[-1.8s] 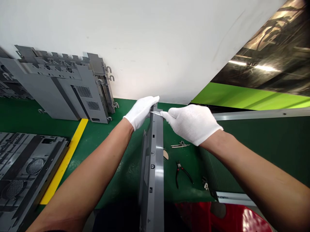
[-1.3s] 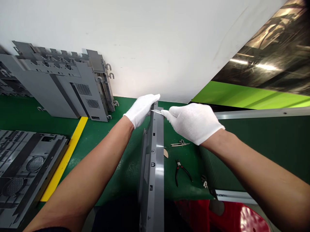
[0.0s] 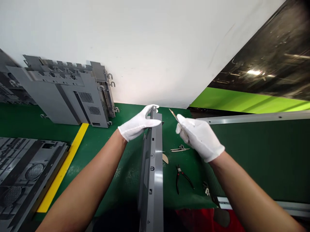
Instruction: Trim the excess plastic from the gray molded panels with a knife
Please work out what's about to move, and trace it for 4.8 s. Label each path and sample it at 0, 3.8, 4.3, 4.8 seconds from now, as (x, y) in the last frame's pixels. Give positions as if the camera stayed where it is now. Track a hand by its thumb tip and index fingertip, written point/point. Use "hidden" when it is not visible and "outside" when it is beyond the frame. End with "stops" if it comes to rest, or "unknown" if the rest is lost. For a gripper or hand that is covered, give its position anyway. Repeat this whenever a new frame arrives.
gray molded plastic panel: (64, 97) outside (72, 222) (124, 175)
slim metal knife: (175, 117) hidden hidden (186, 171)
left hand: (163, 122)/(162, 111) (47, 98)/(49, 103) (124, 144)/(128, 142) unknown

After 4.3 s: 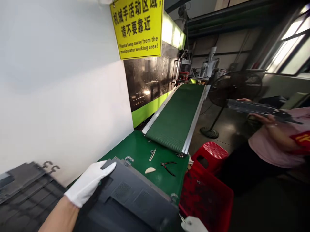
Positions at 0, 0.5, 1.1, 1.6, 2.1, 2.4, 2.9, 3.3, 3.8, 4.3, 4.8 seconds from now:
gray molded plastic panel: (124, 209) (133, 198) (138, 192) (141, 196) (142, 195) (141, 197) (142, 197) (141, 198) (139, 198) (140, 209) (141, 221)
slim metal knife: hidden (168, 163) (151, 159) stops
black and red cutting pliers: (167, 167) (167, 167) (175, 178) (170, 192) (169, 191) (169, 192) (169, 192) (168, 194) (176, 188) (185, 191) (147, 182)

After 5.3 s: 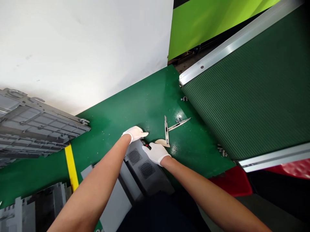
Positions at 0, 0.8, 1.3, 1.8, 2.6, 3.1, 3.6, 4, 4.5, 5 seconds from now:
gray molded plastic panel: (126, 184) (126, 183) (126, 184) (125, 183) (127, 163) (128, 170) (128, 179) (129, 186) (134, 190) (135, 193)
black and red cutting pliers: (147, 146) (146, 143) (145, 142) (143, 138) hidden hidden (193, 206) (182, 188) (180, 184) (177, 181)
left hand: (149, 134)/(141, 139) (149, 134)/(141, 139) (149, 134)/(142, 138) (145, 128)/(141, 133) (151, 190)/(150, 178) unknown
right hand: (143, 146)/(149, 151) (143, 144)/(150, 149) (141, 142)/(148, 148) (146, 142)/(152, 148) (209, 199)/(204, 214) unknown

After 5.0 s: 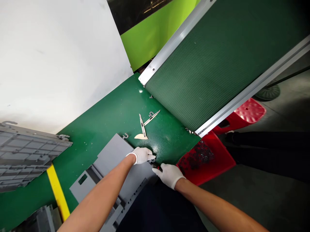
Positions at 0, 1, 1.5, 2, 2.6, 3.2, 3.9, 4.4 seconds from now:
gray molded plastic panel: (113, 182) (113, 183) (111, 178) (122, 175) (114, 176) stops
black and red cutting pliers: (157, 167) (155, 165) (168, 166) (169, 166) (131, 145) (130, 144) (130, 143) (129, 141)
left hand: (156, 157)/(149, 161) (155, 158)/(149, 160) (171, 149)/(169, 152) (131, 132)/(127, 137) (128, 133)/(125, 140) (126, 133)/(125, 139) (128, 134)/(127, 138) (129, 134)/(128, 138)
right hand: (154, 169)/(162, 172) (152, 166)/(160, 170) (164, 164)/(168, 174) (164, 167)/(165, 171) (128, 147)/(134, 150) (126, 145)/(133, 149) stops

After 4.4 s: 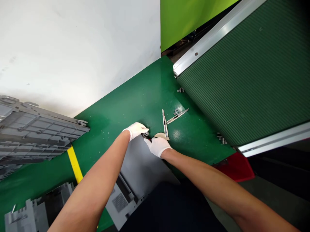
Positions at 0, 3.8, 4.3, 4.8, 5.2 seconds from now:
slim metal knife: (165, 124) hidden hidden hidden outside
black and red cutting pliers: (148, 137) (186, 170) stops
left hand: (149, 130)/(147, 133) (11, 171)/(16, 191) (7, 171)/(19, 188) (3, 173)/(20, 189) outside/(19, 188)

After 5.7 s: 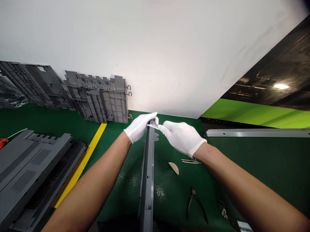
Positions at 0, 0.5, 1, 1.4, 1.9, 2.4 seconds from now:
slim metal knife: (156, 128) (154, 129) (154, 131) (154, 131) (154, 132) (167, 124)
left hand: (157, 113)/(158, 126) (158, 114)/(157, 127) (160, 114)/(158, 127) (159, 114)/(158, 127) (159, 114)/(157, 126) (158, 127)/(160, 123)
right hand: (161, 127)/(167, 135) (157, 130)/(168, 136) (158, 131)/(168, 136) (158, 131)/(165, 131) (158, 131)/(167, 133) (171, 122)/(173, 137)

